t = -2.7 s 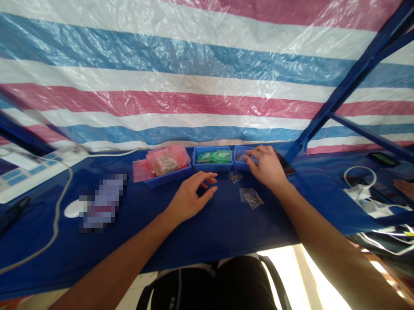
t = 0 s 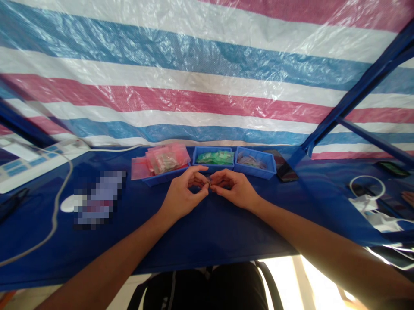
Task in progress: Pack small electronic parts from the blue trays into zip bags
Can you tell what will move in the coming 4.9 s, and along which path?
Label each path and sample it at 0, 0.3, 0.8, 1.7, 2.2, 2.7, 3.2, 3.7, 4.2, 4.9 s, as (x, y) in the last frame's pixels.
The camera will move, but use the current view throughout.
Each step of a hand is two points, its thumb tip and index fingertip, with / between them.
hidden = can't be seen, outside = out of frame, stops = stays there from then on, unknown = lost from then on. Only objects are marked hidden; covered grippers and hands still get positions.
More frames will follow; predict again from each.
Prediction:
small clear zip bag: (209, 183) (211, 182) (215, 181) (217, 182) (226, 175) (212, 184) (215, 190) (215, 193) (215, 187) (214, 187)
left hand: (209, 188)/(208, 170) (210, 188)/(212, 173) (214, 190)/(215, 172) (213, 187)/(210, 162) (219, 193)/(222, 179) (210, 185)/(211, 176) (212, 190)/(214, 186) (218, 198)/(221, 179) (215, 190)/(212, 188) (218, 202)/(222, 189)
right hand: (212, 191)/(211, 180) (214, 192)/(212, 179) (215, 191)/(212, 178) (217, 189)/(216, 178) (220, 183)/(221, 166) (215, 186)/(213, 179) (215, 194)/(218, 187) (218, 187)/(222, 186) (223, 179)/(217, 176) (242, 160)/(240, 161)

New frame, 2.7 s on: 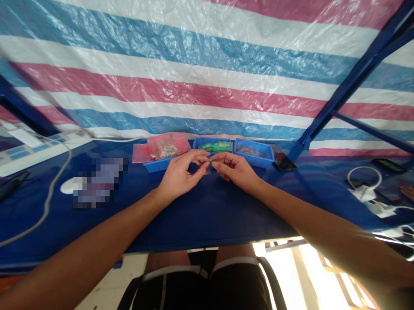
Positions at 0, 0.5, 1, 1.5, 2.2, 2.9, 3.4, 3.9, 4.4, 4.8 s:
left hand: (208, 166)/(209, 157) (210, 170)/(212, 166) (216, 178)/(219, 158) (212, 169)/(210, 168) (216, 185)/(221, 175) (208, 169)/(214, 147) (208, 173)/(214, 149) (207, 174)/(213, 157) (209, 175)/(212, 161) (212, 174)/(214, 156)
right hand: (213, 165)/(211, 161) (212, 171)/(216, 169) (216, 164)/(220, 167) (220, 156)/(216, 158) (239, 147)/(238, 150) (217, 171)/(212, 163) (216, 168)/(215, 168) (212, 173)/(215, 170) stops

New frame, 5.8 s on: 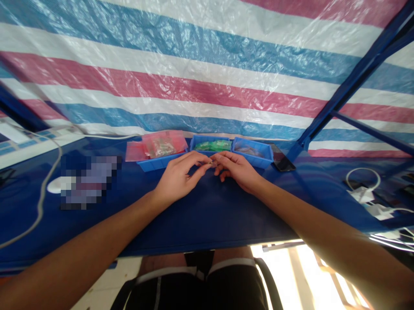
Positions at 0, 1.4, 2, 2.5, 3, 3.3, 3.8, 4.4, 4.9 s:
left hand: (209, 167)/(212, 164) (209, 167)/(210, 160) (215, 176)/(214, 155) (212, 174)/(216, 163) (210, 167)/(211, 158) (211, 168)/(212, 156) (210, 168)/(212, 157) (210, 171)/(213, 158) (209, 162)/(207, 150)
right hand: (215, 157)/(212, 160) (215, 161)/(213, 162) (213, 164)/(216, 167) (214, 165)/(215, 162) (214, 160)/(214, 167) stops

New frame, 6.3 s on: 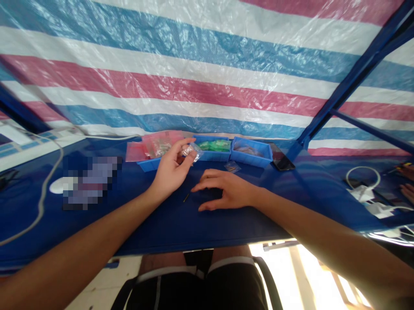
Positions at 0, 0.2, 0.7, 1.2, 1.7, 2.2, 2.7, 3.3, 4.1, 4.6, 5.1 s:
small clear zip bag: (199, 157) (197, 155) (195, 157) (202, 161) (208, 163) (208, 164) (209, 166) (209, 167) (210, 163) stops
small thin metal pin: (198, 194) (195, 195) (201, 183) (206, 172) (211, 161) (212, 161) (211, 164) hidden hidden hidden hidden
right hand: (203, 210)/(195, 194) (203, 199)/(195, 198) (214, 178)/(208, 182) (217, 176)/(211, 178) (220, 164)/(212, 165) (218, 165)/(213, 162) (218, 167)/(211, 165) (212, 168)/(208, 165) (213, 162)/(216, 159) stops

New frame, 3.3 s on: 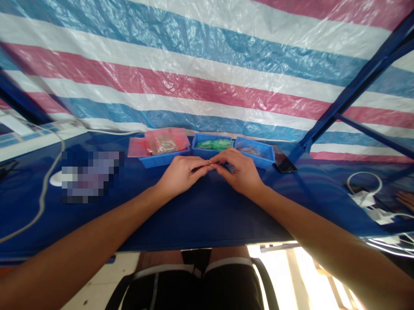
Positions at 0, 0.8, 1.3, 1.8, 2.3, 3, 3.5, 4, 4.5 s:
small clear zip bag: (212, 165) (212, 161) (211, 161) (211, 162) (209, 162) (201, 158) (197, 151) (198, 151) (192, 149)
left hand: (211, 169)/(215, 168) (210, 164)/(213, 161) (210, 163)/(214, 162) (209, 162)/(212, 162) (209, 161)/(211, 162) (205, 155)/(205, 157) (200, 148)/(203, 144) (201, 151)/(203, 145) (195, 150)/(196, 145)
right hand: (215, 167)/(211, 164) (216, 161)/(219, 158) (215, 161)/(218, 157) (217, 160)/(219, 155) (217, 166)/(210, 150) (209, 174)/(212, 171) (198, 203)/(183, 204) (193, 208)/(180, 199) (201, 191)/(189, 180)

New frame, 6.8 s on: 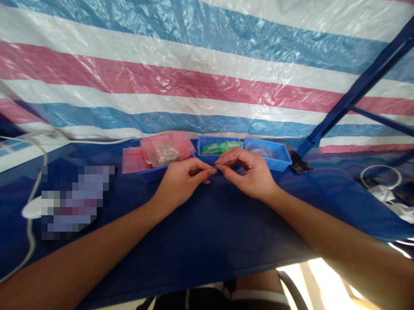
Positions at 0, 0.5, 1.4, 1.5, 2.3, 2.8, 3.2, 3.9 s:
left hand: (217, 172)/(213, 172) (218, 173)/(213, 172) (215, 169)/(216, 165) (215, 168)/(216, 164) (215, 168)/(217, 165) (216, 167)/(217, 165) (212, 163)/(215, 160) (218, 169)/(219, 164)
right hand: (220, 167)/(220, 166) (222, 169)/(220, 167) (221, 169)/(214, 167) (220, 168)/(214, 164) (222, 164)/(219, 155) stops

